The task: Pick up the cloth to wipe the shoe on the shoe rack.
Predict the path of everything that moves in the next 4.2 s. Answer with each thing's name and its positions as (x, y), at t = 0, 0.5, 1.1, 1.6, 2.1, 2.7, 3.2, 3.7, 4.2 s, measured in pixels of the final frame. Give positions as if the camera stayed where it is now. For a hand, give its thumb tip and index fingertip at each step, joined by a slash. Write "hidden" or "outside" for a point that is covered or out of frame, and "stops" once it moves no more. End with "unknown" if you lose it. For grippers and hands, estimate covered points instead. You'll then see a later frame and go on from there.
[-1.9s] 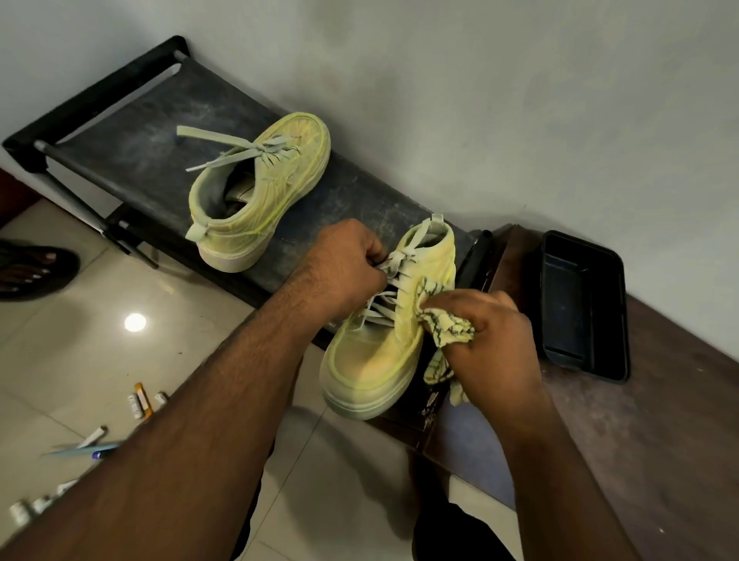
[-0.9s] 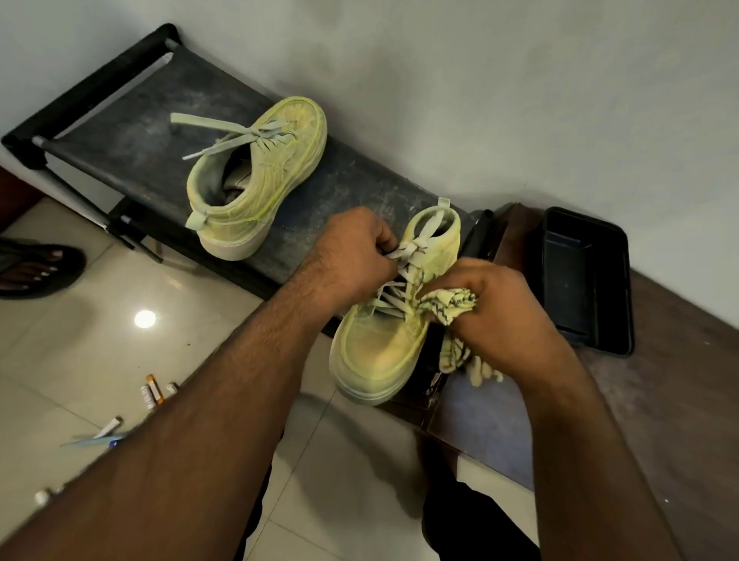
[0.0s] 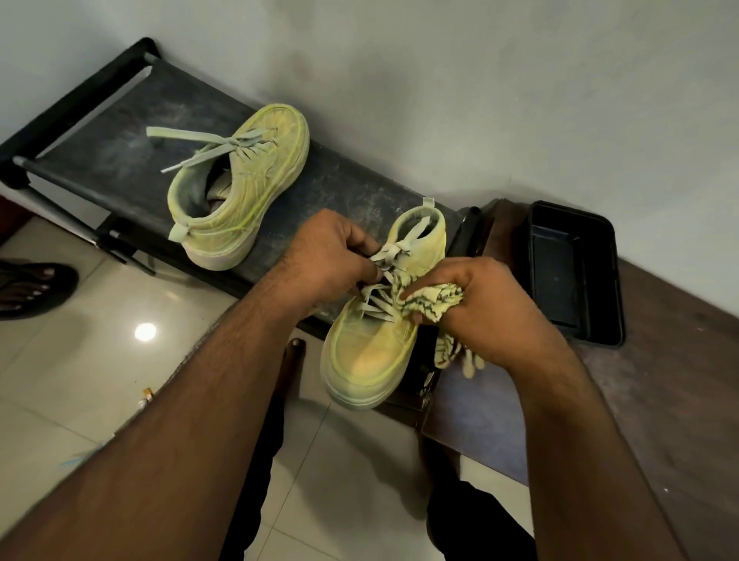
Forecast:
yellow lace-up sneaker: (386, 305) (386, 303) (385, 304) (382, 296) (380, 286) (374, 292) (348, 301) stops
yellow checked cloth: (441, 310) (445, 280) (453, 273) (473, 291) (513, 342) (452, 279) (421, 301) stops
left hand: (378, 277)/(383, 265) (381, 275)/(384, 264) (381, 273)/(387, 260) (374, 255)/(379, 249) (347, 256)/(364, 255) (358, 237)/(342, 252) (361, 262)/(354, 245) (359, 258)/(344, 229) (349, 268)/(338, 250)
right hand: (411, 315)/(396, 293) (443, 280)/(420, 250) (458, 275)/(430, 242) (469, 276)/(454, 245) (480, 337)/(461, 294) (439, 340)/(413, 283) (391, 340)/(364, 307) (382, 344)/(359, 315) (388, 347)/(370, 307)

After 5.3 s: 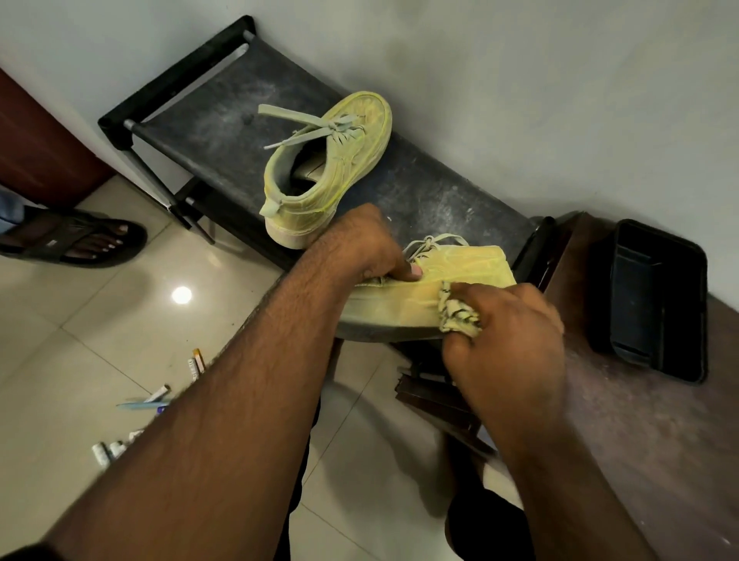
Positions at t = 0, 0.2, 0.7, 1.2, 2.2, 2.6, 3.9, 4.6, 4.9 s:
yellow lace-up sneaker: (418, 291) (427, 278) (419, 293) (411, 287) (417, 298) (422, 291) (417, 311) stops
yellow checked cloth: (458, 312) (412, 327) (457, 315) (450, 305) (509, 321) (415, 358) (499, 322) (507, 316) (479, 314)
left hand: (427, 278)/(387, 254) (427, 273)/(390, 255) (419, 287)/(415, 260) (398, 302)/(412, 247) (419, 239)/(411, 264) (428, 240)/(414, 270) (437, 215)/(422, 270) (442, 217)/(423, 271) (443, 216)/(425, 269)
right hand: (453, 326)/(450, 301) (410, 339)/(403, 317) (453, 337)/(447, 294) (449, 316)/(436, 281) (506, 333)/(495, 300) (418, 371)/(400, 345) (499, 337)/(474, 306) (500, 324)/(487, 288) (468, 321)/(472, 276)

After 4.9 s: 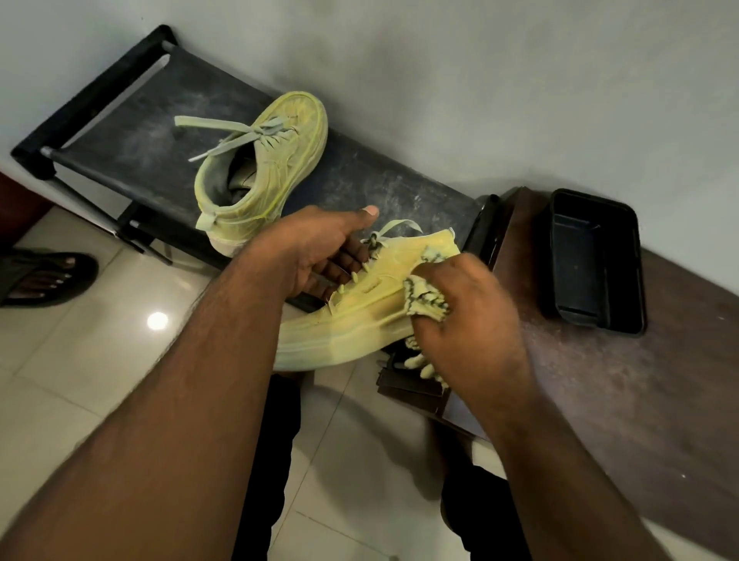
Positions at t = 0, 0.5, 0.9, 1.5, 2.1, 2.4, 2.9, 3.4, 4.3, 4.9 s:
yellow lace-up sneaker: (369, 305) (371, 307) (368, 309) (370, 309) (380, 300) (380, 302) (369, 305) (358, 304) (381, 291) (375, 297)
yellow checked cloth: (426, 300) (446, 283) (436, 284) (441, 277) (467, 256) (461, 252) (461, 264) (434, 279) (479, 268) (471, 282)
left hand: (381, 208)/(372, 263) (385, 208)/(372, 262) (385, 210)/(374, 264) (386, 206)/(373, 263) (386, 203)/(373, 258) (387, 201)/(373, 258) (392, 203)/(376, 260) (388, 198)/(376, 254) (392, 203)/(377, 252) (391, 256)/(378, 257)
right hand: (416, 308)/(415, 263) (435, 308)/(407, 280) (421, 317)/(390, 288) (420, 308)/(400, 277) (467, 284)/(455, 236) (446, 277)/(452, 227) (388, 286)/(407, 231) (362, 309)/(374, 256) (445, 266)/(464, 231) (403, 265)/(444, 232)

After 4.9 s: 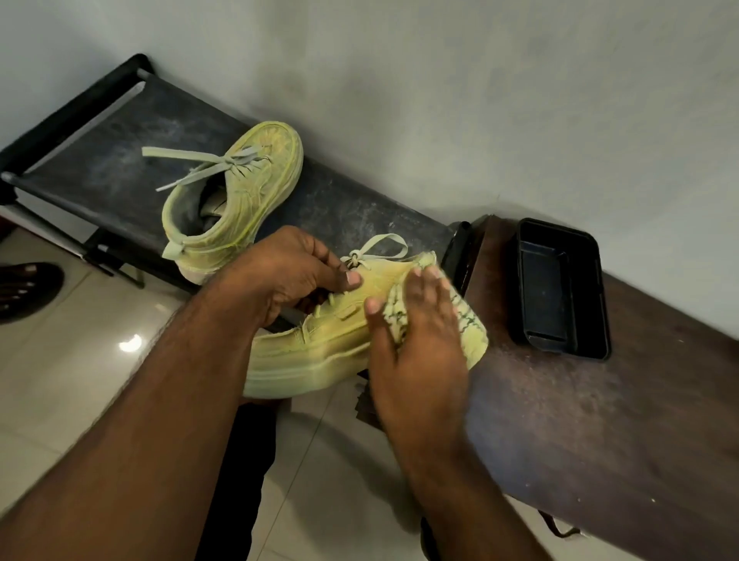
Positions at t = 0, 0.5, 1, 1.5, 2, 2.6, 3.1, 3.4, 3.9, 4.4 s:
yellow lace-up sneaker: (346, 326) (336, 336) (344, 334) (348, 326) (351, 326) (399, 271) (352, 308) (356, 329) (358, 340) (357, 330)
yellow checked cloth: (439, 312) (400, 314) (426, 290) (429, 299) (453, 295) (521, 299) (405, 328) (434, 338) (493, 372) (413, 367)
left hand: (362, 286)/(349, 286) (363, 295)/(356, 293) (372, 302)/(361, 294) (363, 306)/(359, 288) (370, 308)/(365, 290) (363, 240)/(369, 242) (360, 236)/(364, 200) (406, 279)/(392, 277) (415, 340)/(405, 321) (399, 307)/(417, 315)
right hand: (371, 297)/(413, 262) (340, 321)/(376, 269) (414, 267)/(427, 245) (461, 236)/(434, 259) (491, 236)/(466, 254) (557, 253)/(532, 235) (397, 303)/(414, 267) (465, 289)/(457, 277) (558, 349)/(512, 331) (375, 393)/(405, 331)

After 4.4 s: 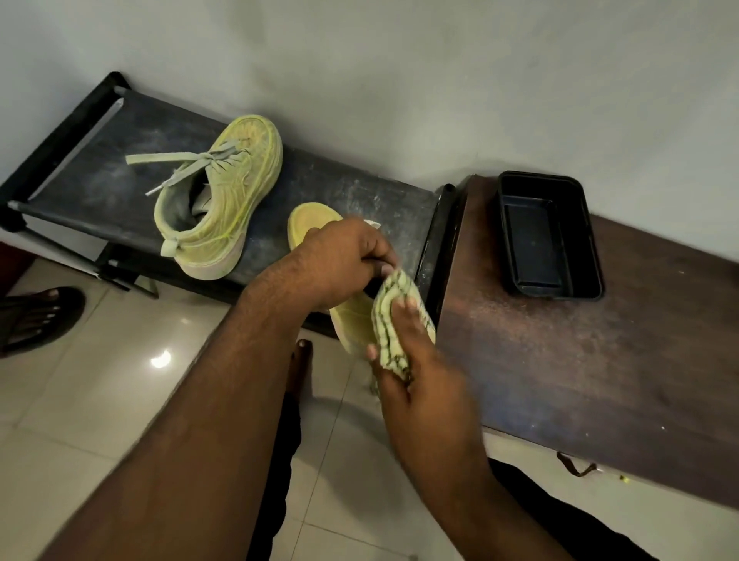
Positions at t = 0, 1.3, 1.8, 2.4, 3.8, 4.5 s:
yellow lace-up sneaker: (350, 298) (346, 281) (349, 274) (339, 229) (361, 211) (363, 212)
yellow checked cloth: (401, 322) (386, 349) (454, 303) (414, 255) (402, 261) (391, 275)
left hand: (386, 271)/(404, 277) (402, 276)/(400, 266) (405, 259)/(376, 286) (377, 219)/(353, 256) (352, 190)/(363, 208) (351, 181)/(366, 203)
right hand: (368, 349)/(391, 290) (378, 398)/(346, 351) (455, 294)/(469, 259) (393, 294)/(388, 229) (363, 283)/(403, 224) (376, 249)/(432, 225)

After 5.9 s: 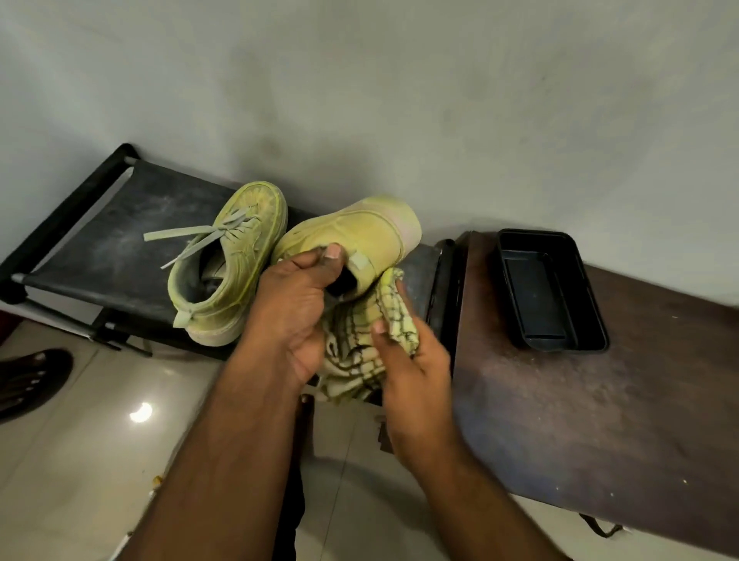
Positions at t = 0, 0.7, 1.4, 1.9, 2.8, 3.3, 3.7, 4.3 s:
yellow lace-up sneaker: (350, 241) (364, 301) (397, 370) (294, 344) (268, 315) stops
yellow lace-up sneaker: (229, 260) (229, 260) (229, 260) (229, 260) (223, 249) (186, 251) (387, 403) (379, 357)
yellow checked cloth: (369, 338) (456, 347) (469, 342) (418, 344) (395, 337) (411, 335) (579, 277) (388, 355)
left hand: (343, 249)/(356, 250) (376, 283)/(367, 297) (308, 332)/(312, 321) (259, 343)/(258, 342) (237, 256)/(209, 273) (179, 215)/(160, 224) (356, 329)/(347, 348) (331, 279)/(389, 338)
right hand: (374, 323)/(390, 280) (475, 321)/(454, 305) (467, 347)/(467, 316) (421, 340)/(423, 317) (399, 336)/(402, 307) (419, 332)/(417, 302) (595, 299)/(580, 229) (385, 397)/(384, 328)

